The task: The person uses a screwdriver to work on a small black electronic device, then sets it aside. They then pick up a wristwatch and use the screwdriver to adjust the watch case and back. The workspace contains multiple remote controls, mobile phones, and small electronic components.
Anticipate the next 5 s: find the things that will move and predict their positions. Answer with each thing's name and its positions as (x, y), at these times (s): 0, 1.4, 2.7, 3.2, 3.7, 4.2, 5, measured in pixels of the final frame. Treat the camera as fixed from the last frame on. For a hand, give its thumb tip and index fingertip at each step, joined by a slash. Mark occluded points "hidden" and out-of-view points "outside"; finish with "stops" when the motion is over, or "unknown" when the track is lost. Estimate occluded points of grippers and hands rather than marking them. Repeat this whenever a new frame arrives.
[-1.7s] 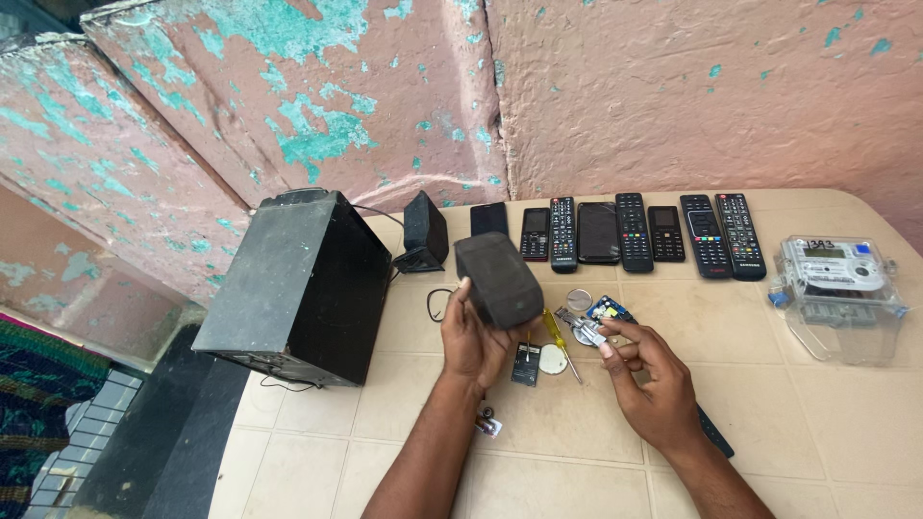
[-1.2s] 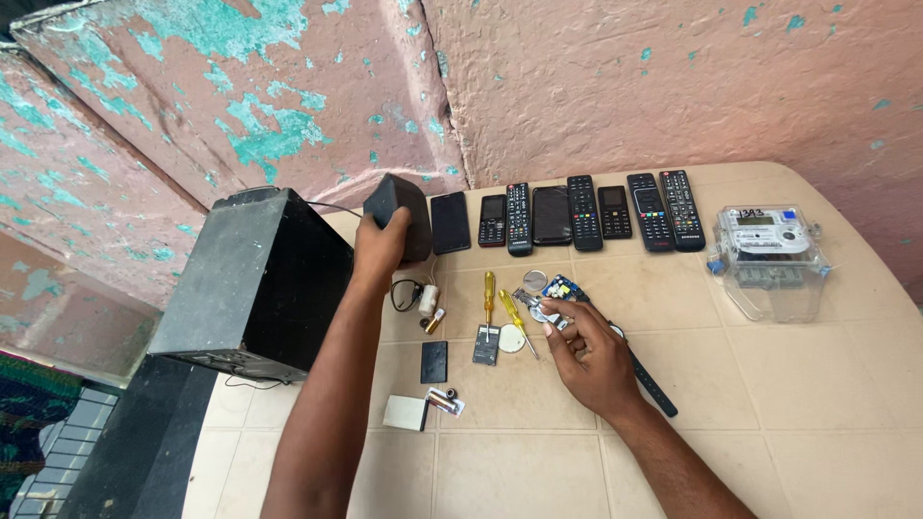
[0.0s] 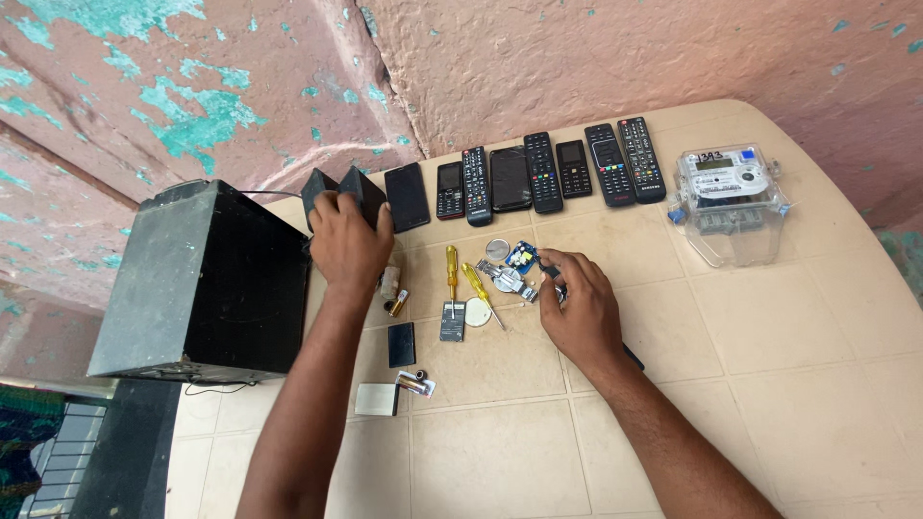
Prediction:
white cylindrical capacitor with wires: (389, 281) (389, 281) (382, 277) (506, 302) (510, 306) (500, 299) (500, 293)
yellow-handled screwdriver: (451, 274) (451, 274) (451, 274) (451, 274) (451, 274) (396, 294) (439, 338)
left hand: (385, 207)/(353, 203) (390, 333)/(383, 329) (375, 288)/(377, 288) (467, 318)/(459, 301) (447, 309)/(438, 302) (347, 279)/(358, 279) (442, 343)/(442, 315)
right hand: (548, 282)/(543, 255) (492, 329)/(491, 311) (487, 331)/(481, 321) (496, 318)/(503, 285) (496, 317)/(505, 287) (491, 313)/(487, 282) (497, 307)/(491, 275)

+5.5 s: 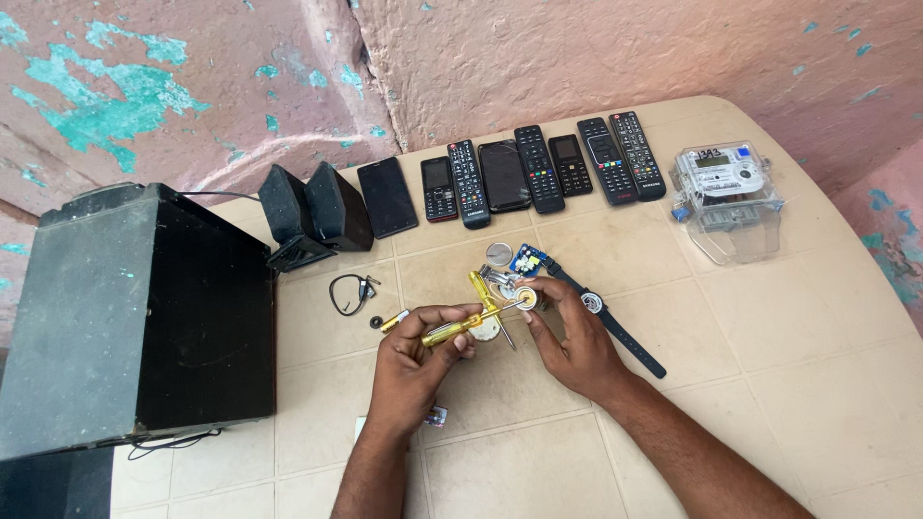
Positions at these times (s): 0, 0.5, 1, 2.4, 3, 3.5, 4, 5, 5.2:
white cylindrical capacitor with wires: (528, 297) (526, 299) (522, 306) (514, 304) (452, 298) (363, 259) stops
yellow-handled screwdriver: (461, 326) (461, 325) (471, 334) (413, 342) (407, 328) (379, 331) (404, 314) (408, 299) (460, 287)
yellow-handled screwdriver: (487, 300) (487, 300) (487, 300) (487, 300) (487, 300) (487, 300) (487, 300) (437, 307) (436, 306)
left hand: (465, 336)/(464, 313) (460, 337)/(451, 309) (475, 345)/(447, 319) (406, 347)/(374, 317) (438, 312)/(421, 305) (380, 295)/(386, 284) (446, 310)/(437, 293) (458, 318)/(435, 281) (490, 310)/(485, 272)
right hand: (530, 317)/(531, 282) (528, 318)/(531, 281) (526, 324)/(524, 293) (523, 323)/(522, 293) (531, 317)/(530, 297) (608, 264)/(606, 252) (603, 281)/(590, 271) (604, 288)/(604, 278) (591, 287)/(591, 273)

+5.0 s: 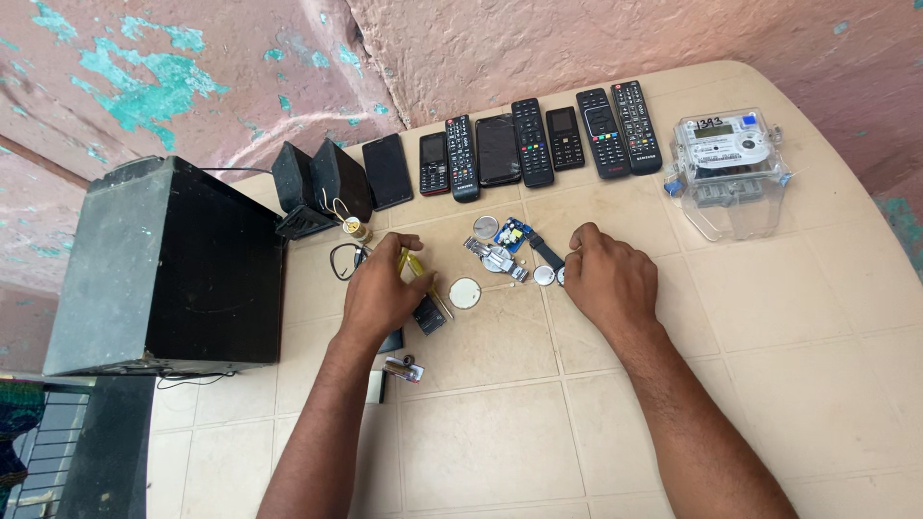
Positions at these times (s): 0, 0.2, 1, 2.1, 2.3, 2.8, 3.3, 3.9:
yellow-handled screwdriver: (399, 262) (447, 254) (450, 275) (432, 301) (432, 305) (440, 299) (442, 293) (444, 288)
silver metal wristwatch: (496, 258) (495, 259) (496, 272) (500, 297) (498, 297) (500, 298) (496, 299) (494, 292)
left hand: (436, 278)/(417, 244) (465, 273)/(462, 237) (476, 286)/(472, 255) (457, 318)/(463, 298) (460, 321)/(465, 301) (471, 311)/(466, 282) (471, 288)/(466, 278) (473, 285)/(472, 268)
right hand: (580, 256)/(582, 247) (563, 254)/(564, 241) (514, 278)/(512, 258) (524, 273)/(520, 254) (525, 273)/(522, 258) (506, 281)/(507, 273) (497, 302)/(498, 294) (492, 305)/(494, 292)

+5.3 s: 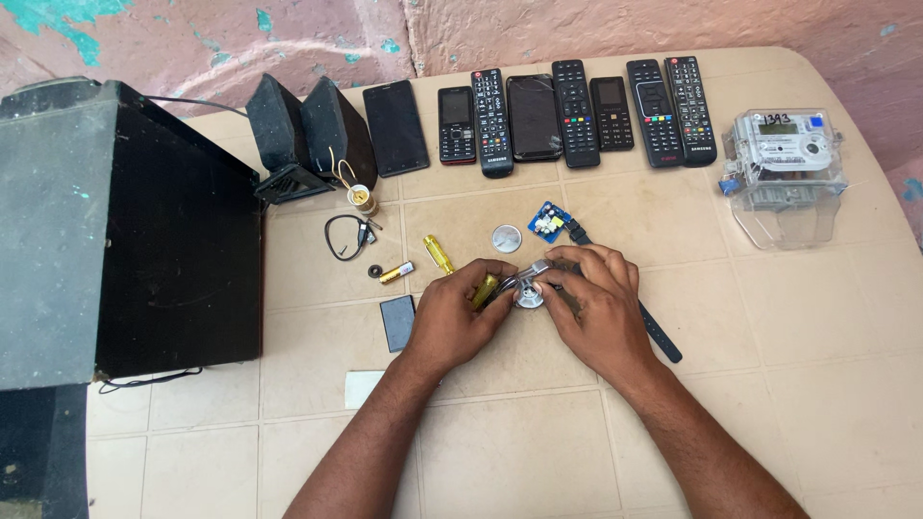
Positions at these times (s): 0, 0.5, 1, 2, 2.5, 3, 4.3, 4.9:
right hand: (542, 295)/(542, 282) (546, 304)/(543, 289) (540, 306)/(542, 289) (546, 310)/(547, 289) (544, 314)/(546, 294) (546, 310)/(542, 290) stops

